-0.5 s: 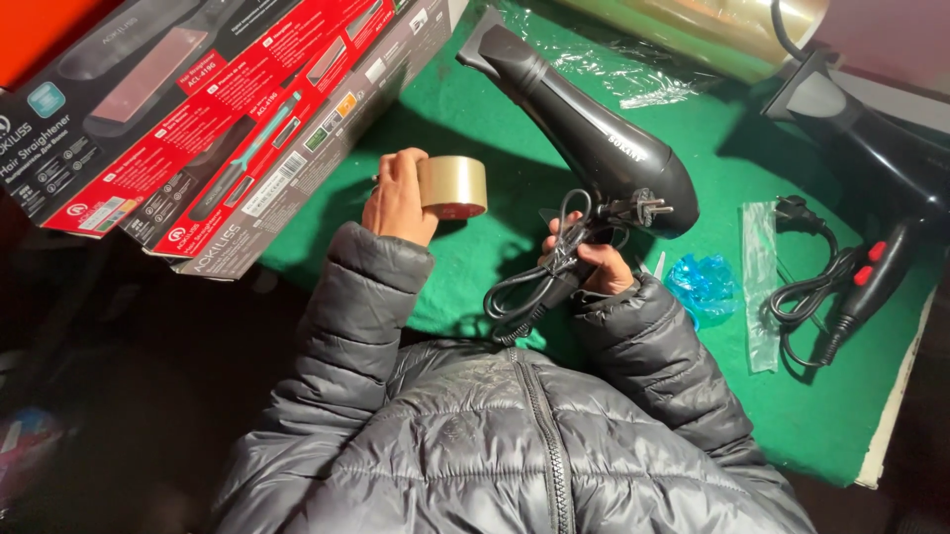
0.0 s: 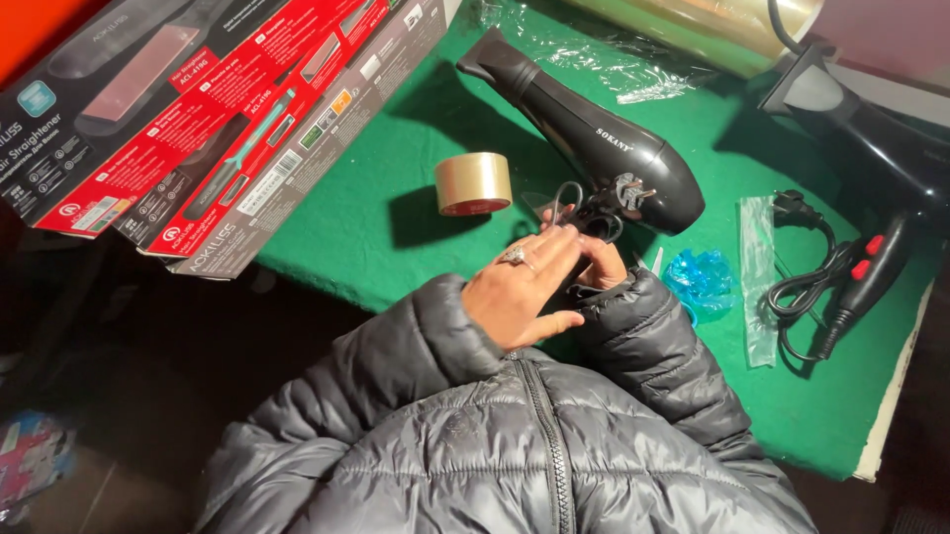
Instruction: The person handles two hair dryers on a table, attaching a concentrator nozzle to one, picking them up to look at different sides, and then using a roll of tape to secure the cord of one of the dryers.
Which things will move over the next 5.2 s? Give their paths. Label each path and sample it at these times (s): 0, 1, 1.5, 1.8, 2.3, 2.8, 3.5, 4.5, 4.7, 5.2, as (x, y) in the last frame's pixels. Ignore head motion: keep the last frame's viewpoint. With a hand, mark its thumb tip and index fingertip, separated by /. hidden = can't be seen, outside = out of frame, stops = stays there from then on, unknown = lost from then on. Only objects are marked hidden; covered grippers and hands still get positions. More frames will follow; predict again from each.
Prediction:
black hair dryer with taped cord: (612, 148) (591, 175) (484, 192) (482, 182) (559, 181) (546, 147) (547, 123) stops
roll of clear packing tape: (473, 184) (473, 184) (574, 189) (623, 191) (689, 194) (676, 208) (664, 203) (517, 260) (487, 245) (467, 226)
left hand: (568, 309)/(575, 242) (584, 300)/(570, 248) (501, 295)/(476, 230) (493, 291)/(464, 232) (503, 283)/(482, 234) (471, 234)/(464, 193) (487, 204)/(478, 144) (525, 296)/(499, 209) (502, 273)/(454, 190) (481, 266)/(420, 188)
right hand: (580, 240)/(563, 212) (528, 300)/(539, 233) (523, 222)/(553, 150) (501, 214)/(509, 160) (685, 205)/(738, 164) (677, 215)/(727, 180) (667, 214)/(714, 182) (561, 292)/(566, 244) (564, 354)/(547, 324) (627, 299)/(635, 264)

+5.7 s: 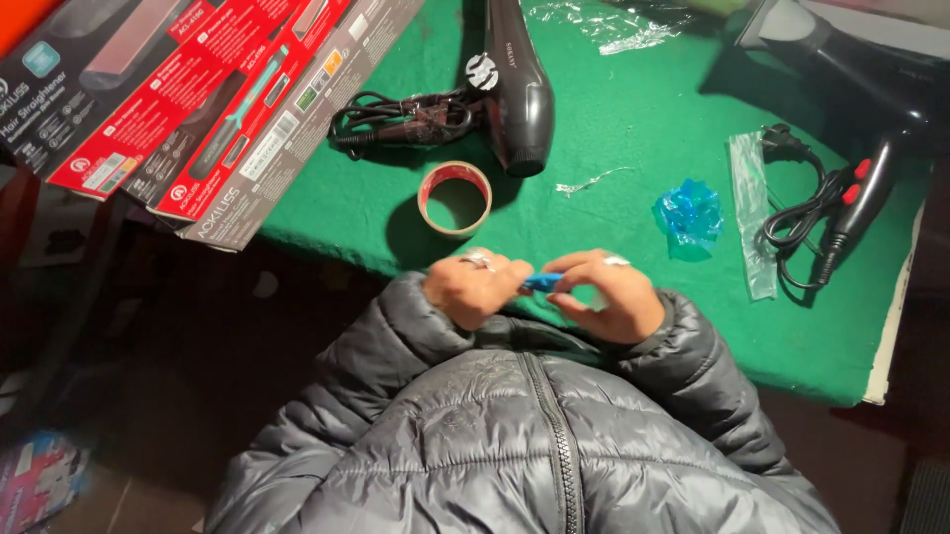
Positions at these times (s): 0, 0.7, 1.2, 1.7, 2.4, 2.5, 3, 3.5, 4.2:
black hair dryer with red buttons: (876, 96) (876, 96) (876, 96) (876, 96) (890, 118) (900, 119) (836, 90) (589, 116) (529, 145)
blue-handled scissors: (537, 282) (352, 188) (349, 206) stops
crumpled blue plastic film: (689, 214) (625, 208) hidden hidden hidden hidden hidden hidden hidden
long clear plastic sleeve: (753, 215) (753, 215) (753, 215) (753, 215) (753, 215) (753, 215) (816, 247) (778, 218) (778, 218)
left hand: (514, 294)/(525, 262) (405, 214)/(387, 176) (540, 306)/(551, 240) (361, 243)/(358, 255) (402, 252)/(378, 222) (414, 249)/(395, 222) (532, 286)/(528, 248) (616, 242)/(600, 177) (527, 249)/(547, 213)
right hand: (562, 302)/(562, 282) (619, 230)/(595, 199) (524, 302)/(518, 288) (595, 270)/(666, 195) (838, 229)/(873, 223) (844, 229)/(870, 228) (726, 225)/(728, 236) (583, 267)/(614, 214) (614, 251)/(656, 195)

